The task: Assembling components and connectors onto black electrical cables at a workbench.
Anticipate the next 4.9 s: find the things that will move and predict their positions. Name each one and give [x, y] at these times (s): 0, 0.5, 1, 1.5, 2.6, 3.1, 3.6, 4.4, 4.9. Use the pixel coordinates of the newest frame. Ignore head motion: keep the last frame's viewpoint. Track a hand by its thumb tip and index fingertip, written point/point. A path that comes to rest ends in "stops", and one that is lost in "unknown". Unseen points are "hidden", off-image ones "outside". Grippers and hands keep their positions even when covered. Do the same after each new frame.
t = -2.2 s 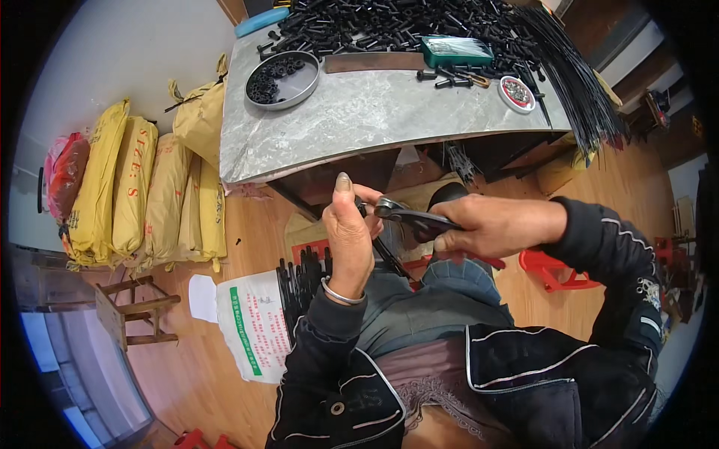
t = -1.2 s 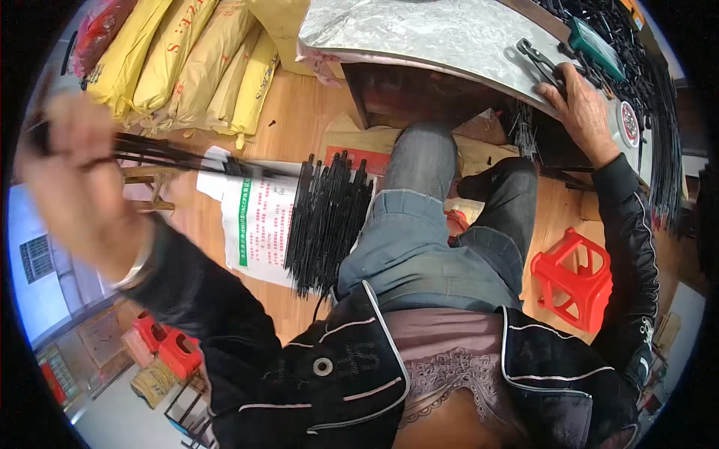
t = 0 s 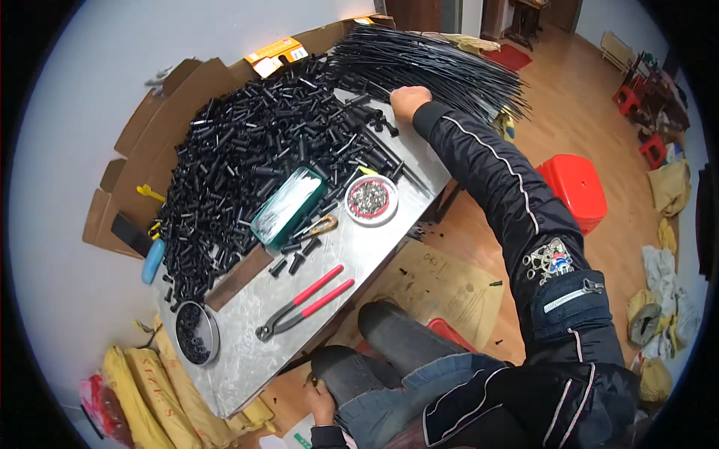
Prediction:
bundle of thin black ribs: [410, 112] [422, 105] [370, 154] [266, 385] [172, 339] [162, 348] [164, 347] [274, 329] [247, 334]
left hand: [321, 382]/[312, 372] [341, 372]/[325, 365] [319, 330]/[344, 301] [156, 359]/[177, 339] [132, 314]/[163, 316] [116, 324]/[122, 300] [170, 344]/[171, 309] [285, 339]/[291, 326] [243, 363]/[235, 332]
right hand: [402, 110]/[404, 107] [407, 89]/[415, 97] [335, 119]/[339, 123] [324, 399]/[322, 383] [230, 376]/[243, 381] [264, 353]/[266, 347] [334, 277]/[317, 256] [242, 267]/[213, 253] [221, 341]/[220, 348]

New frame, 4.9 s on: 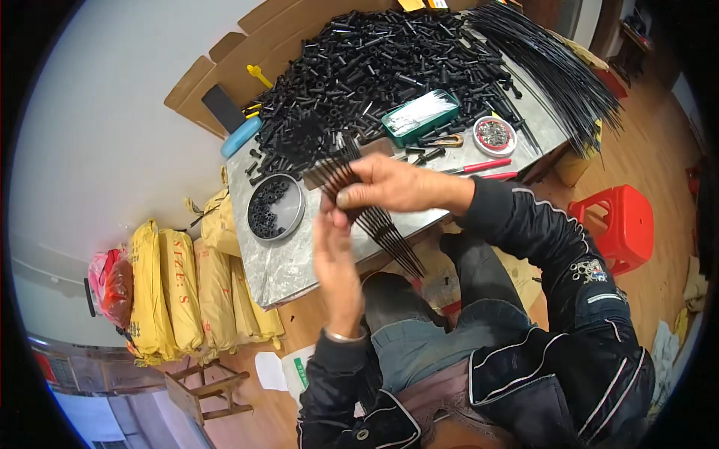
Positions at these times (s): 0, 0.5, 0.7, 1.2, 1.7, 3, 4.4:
bundle of thin black ribs: [362, 204] [366, 218] [364, 220] [364, 224] [369, 225] [377, 229] [364, 239]
thin silver wire: hidden hidden hidden [368, 128] [364, 169] [369, 172] [328, 193]
left hand: [346, 233]/[334, 208] [353, 193]/[349, 177] [349, 195]/[349, 180] [348, 191]/[350, 179] [351, 188]/[352, 175] [370, 191]/[375, 178] [356, 204]/[358, 181]
right hand: [339, 199]/[328, 210] [408, 131]/[405, 128] [414, 107]/[415, 104] [386, 128]/[387, 123] [397, 168]/[375, 164] [390, 173]/[381, 162] [342, 183]/[338, 171]

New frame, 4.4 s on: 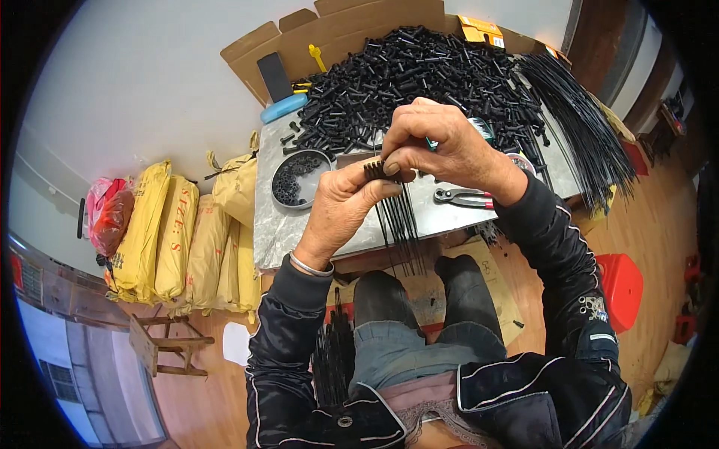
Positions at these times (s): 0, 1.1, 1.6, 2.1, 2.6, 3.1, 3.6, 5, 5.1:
thin silver wire: [380, 168] [376, 123] [405, 171] [426, 186] [408, 232] [381, 234] [355, 236] [364, 241] [364, 239]
left hand: [398, 186]/[404, 168] [421, 245]/[405, 188] [419, 263]/[406, 202] [421, 263]/[407, 207] [419, 268]/[406, 207] unknown
right hand: [393, 164]/[394, 153] [461, 134]/[462, 130] [443, 116]/[441, 112] [394, 127]/[395, 125] [403, 146]/[401, 144] [396, 150]/[394, 150] [393, 151]/[392, 149] [404, 148]/[404, 149] [405, 146]/[404, 146]

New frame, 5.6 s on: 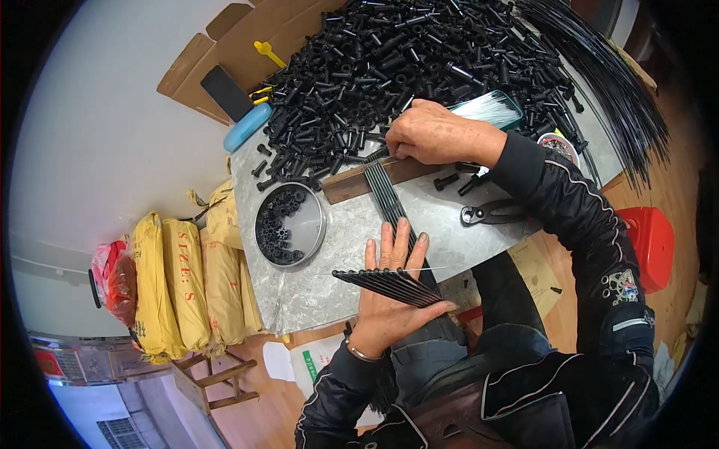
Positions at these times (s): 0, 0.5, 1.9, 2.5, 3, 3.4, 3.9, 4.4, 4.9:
thin silver wire: [376, 271] hidden [389, 289] [380, 280] [383, 273] [393, 291] [382, 305] [385, 310] [387, 310]
thin silver wire: [379, 159] [377, 160] [379, 176] [375, 172] stops
thin silver wire: hidden hidden hidden [377, 160] [378, 139] [362, 163] stops
right hand: [404, 153]/[404, 152] [397, 150]/[398, 149] [490, 107]/[495, 105] [403, 144]/[401, 141] [392, 139]/[397, 136] [396, 152]/[398, 148] [410, 148]/[403, 146] stops

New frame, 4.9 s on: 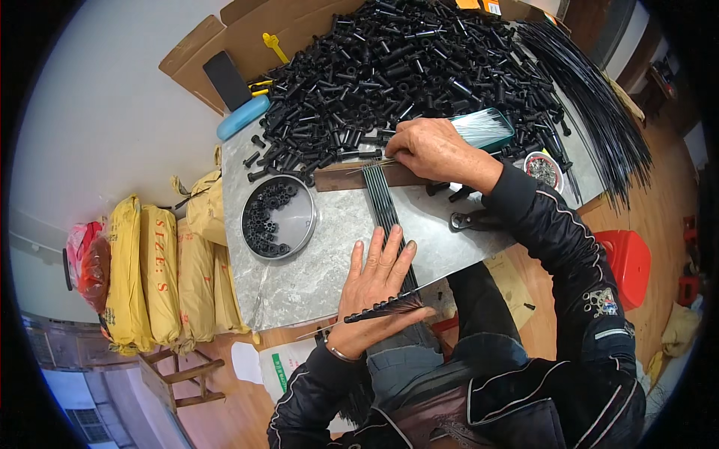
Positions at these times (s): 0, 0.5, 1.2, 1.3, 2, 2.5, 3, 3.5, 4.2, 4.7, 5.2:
bundle of thin black ribs: [407, 275] [405, 277] [406, 274] [403, 275] [383, 350] [440, 382] [439, 254] [428, 316] [474, 364] [474, 363] [469, 354]
thin silver wire: [371, 310] [396, 302] [399, 293] [391, 287] hidden hidden hidden hidden [474, 348] [473, 346] hidden
thin silver wire: [370, 169] [366, 170] [368, 167] [356, 171] [217, 376] [294, 365] [373, 344] [436, 319] [463, 313] [462, 309] [470, 303]
thin silver wire: [362, 165] [356, 167] [366, 161] [350, 167] [210, 373] [289, 362] [370, 340] [435, 313] [461, 307] [462, 303] [468, 297]
left hand: [428, 313]/[412, 247] [427, 313]/[412, 247] [427, 311]/[412, 244] [426, 310]/[411, 245] [353, 378]/[351, 358] [445, 378]/[447, 372] [471, 308]/[473, 306] [451, 332]/[459, 325] [476, 322]/[469, 301] [469, 321]/[471, 302] [446, 316]/[440, 289]
right hand: [403, 154]/[395, 151] [385, 154]/[380, 149] [390, 149]/[381, 145] [395, 185]/[373, 178] [440, 361]/[443, 354] [446, 406]/[441, 389] [434, 335]/[440, 327] [448, 377]/[443, 363] [529, 316]/[509, 287] [497, 293]/[492, 289] [460, 336]/[441, 333]

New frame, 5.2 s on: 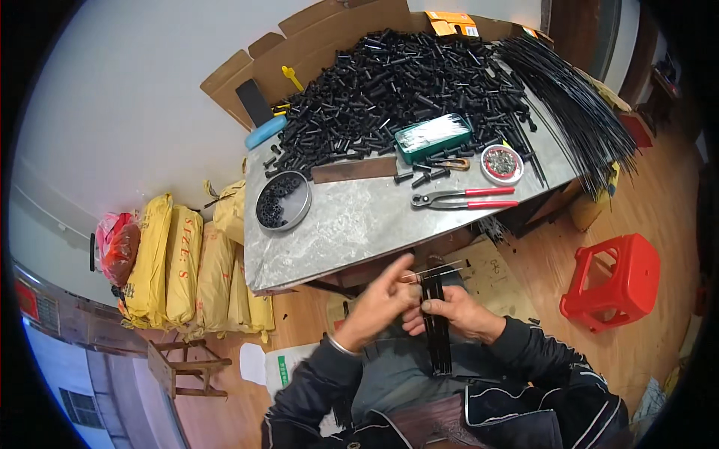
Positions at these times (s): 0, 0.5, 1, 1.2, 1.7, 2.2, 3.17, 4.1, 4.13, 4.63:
bundle of thin black ribs: [436, 326] [440, 298] [441, 298] [438, 302] [438, 308] [427, 335] [433, 347] [431, 347] stops
thin silver wire: [436, 275] [441, 265] [442, 261] [435, 265] [435, 270] [417, 279] [423, 288] stops
thin silver wire: [434, 269] [440, 259] [441, 256] [433, 259] [433, 264] [414, 273] [423, 280] stops
black plastic tubular connector: hidden hidden [334, 106] [342, 144] [344, 144] [375, 289] [370, 271] [368, 275] [368, 273] [360, 280]
left hand: [409, 281]/[409, 261] [367, 100]/[366, 95] [338, 93]/[339, 101] [347, 149]/[346, 140] [355, 151]/[349, 145] [391, 296]/[396, 299] [392, 271]/[393, 267] [393, 269]/[394, 265] [393, 269]/[394, 266] [379, 270]/[393, 266]
right hand: [425, 304]/[410, 304] [432, 285]/[419, 288] [432, 283]/[419, 286] [429, 286]/[415, 288] [427, 293]/[415, 295] [412, 300]/[402, 301] [417, 311]/[410, 311] [415, 309]/[408, 309] [414, 309]/[407, 308] [414, 308]/[405, 301]

